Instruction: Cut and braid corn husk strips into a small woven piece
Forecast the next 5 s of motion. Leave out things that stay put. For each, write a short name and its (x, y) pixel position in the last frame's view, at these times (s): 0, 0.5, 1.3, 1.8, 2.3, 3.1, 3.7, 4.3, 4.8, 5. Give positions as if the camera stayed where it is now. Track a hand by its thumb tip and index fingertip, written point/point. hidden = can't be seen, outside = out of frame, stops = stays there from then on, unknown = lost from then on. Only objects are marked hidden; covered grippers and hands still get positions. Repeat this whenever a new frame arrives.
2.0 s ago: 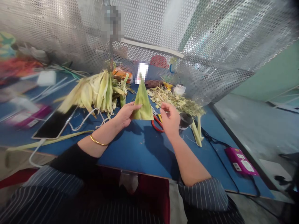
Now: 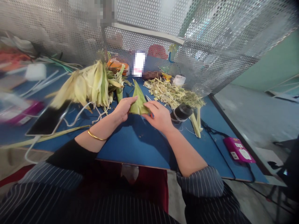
broad green corn husk: (138, 103) (140, 103) (143, 103) (122, 81) (102, 85) stops
pale green corn husk: hidden hidden (157, 100) (171, 92) (159, 100) (142, 114) (136, 112) (130, 105) (139, 112) (142, 118)
thin corn husk sliver: hidden hidden hidden hidden hidden hidden (151, 108) (179, 124) hidden hidden
left hand: (139, 97)/(140, 100) (140, 93)/(144, 102) (142, 107)/(145, 104) (117, 86)/(117, 83) (101, 70)/(103, 75) (152, 106)/(149, 107) (143, 99)/(140, 101) (133, 95)/(133, 97) (147, 104)/(146, 105) (151, 108)/(150, 109)
right hand: (143, 115)/(143, 106) (146, 111)/(144, 107) (168, 98)/(163, 99) (190, 93)/(184, 92) (178, 92)/(174, 94) (153, 104)/(154, 109) (159, 100)/(158, 105) (187, 96)/(184, 103) (164, 98)/(167, 95) (154, 103)/(156, 106)

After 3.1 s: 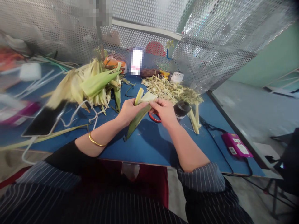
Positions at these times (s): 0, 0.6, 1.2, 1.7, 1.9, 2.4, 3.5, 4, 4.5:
pale green corn husk: (140, 112) (134, 110) (127, 103) (137, 110) (139, 116) (140, 122) (138, 123) (141, 124) (141, 122)
thin corn husk sliver: hidden (149, 106) (176, 121) hidden hidden hidden hidden hidden hidden
left hand: (149, 104)/(147, 105) (140, 96)/(138, 98) (131, 93)/(130, 95) (145, 102)/(143, 102) (149, 106)/(148, 106) (147, 106)/(144, 108) (145, 102)/(144, 106) (146, 103)/(142, 110) (145, 102)/(141, 108)
right hand: (150, 101)/(152, 107) (156, 98)/(155, 103) (184, 92)/(181, 99) (161, 95)/(165, 92) (151, 101)/(153, 103) (149, 104)/(149, 105) (147, 104)/(148, 105) (146, 105)/(148, 107) (145, 106)/(148, 108)

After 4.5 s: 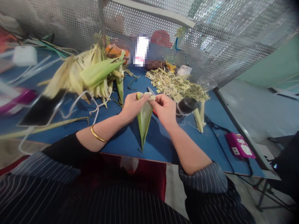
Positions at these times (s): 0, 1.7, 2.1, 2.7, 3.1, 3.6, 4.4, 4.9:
pale green corn husk: (144, 118) (144, 109) (143, 108) (143, 102) (140, 96) (137, 89) (153, 106) (143, 119)
green corn husk strip: hidden hidden hidden (152, 99) (148, 115) (189, 104) (146, 138) (146, 138)
right hand: (150, 100)/(153, 102) (149, 102)/(153, 106) (145, 105)/(151, 107) (146, 105)/(149, 107) (151, 104)/(151, 106) (168, 98)/(165, 103) (167, 90)/(167, 92) (151, 101)/(153, 102)

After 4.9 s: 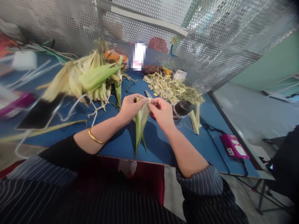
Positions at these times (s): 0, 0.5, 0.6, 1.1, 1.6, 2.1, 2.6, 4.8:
pale green corn husk: (141, 121) (140, 122) (140, 122) (140, 123) (139, 123) (137, 122) (138, 122) (139, 114)
right hand: (148, 104)/(150, 105) (149, 103)/(150, 103) (149, 103)/(150, 104) (148, 104)/(149, 105) (148, 104)/(149, 105) (145, 106)/(147, 106) stops

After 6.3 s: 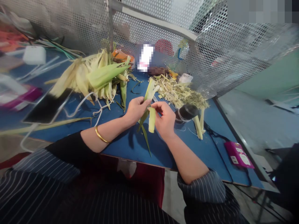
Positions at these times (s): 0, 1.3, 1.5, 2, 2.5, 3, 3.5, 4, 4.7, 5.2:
pale green corn husk: (148, 100) (140, 90) (139, 87) (129, 76) (159, 104) (149, 111) (147, 111) (148, 112) (143, 106) (136, 95)
green corn husk strip: (152, 119) (156, 118) (151, 119) (151, 127) (150, 130) stops
narrow yellowish husk strip: hidden hidden hidden hidden hidden hidden hidden (159, 104) (159, 111) (169, 123)
left hand: (152, 100)/(145, 107) (144, 93)/(142, 98) (144, 92)/(143, 97) (135, 82)/(134, 87) (162, 112)/(156, 116) (155, 103)/(152, 107) (152, 102)/(150, 106) (155, 104)/(151, 109) (148, 96)/(144, 102) (137, 90)/(136, 93)
right hand: (152, 109)/(151, 108) (151, 116)/(153, 116) (149, 123)/(149, 122) (149, 126)/(149, 124) (166, 98)/(166, 100) (155, 105)/(157, 107) (153, 106)/(154, 107) (158, 104)/(159, 106) (159, 106)/(157, 108) (170, 126)/(170, 124)

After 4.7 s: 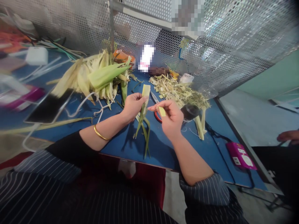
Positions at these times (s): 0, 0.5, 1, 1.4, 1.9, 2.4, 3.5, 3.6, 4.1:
pale green corn husk: (143, 106) (137, 95) (131, 91) (142, 106) (149, 118) (152, 119) (153, 124) stops
narrow yellowish husk strip: (160, 111) (170, 124) (211, 144) hidden hidden hidden hidden hidden hidden
left hand: (148, 96)/(145, 102) (138, 90)/(137, 93) (134, 87)/(132, 90) (148, 96)/(145, 99) (159, 108)/(154, 112) (157, 109)/(152, 112) (156, 104)/(155, 109) stops
right hand: (160, 106)/(158, 108) (171, 127)/(171, 124) (222, 135)/(199, 132) (178, 95)/(177, 95) (160, 102)/(159, 106) (159, 105)/(162, 110) (157, 105)/(158, 106) stops

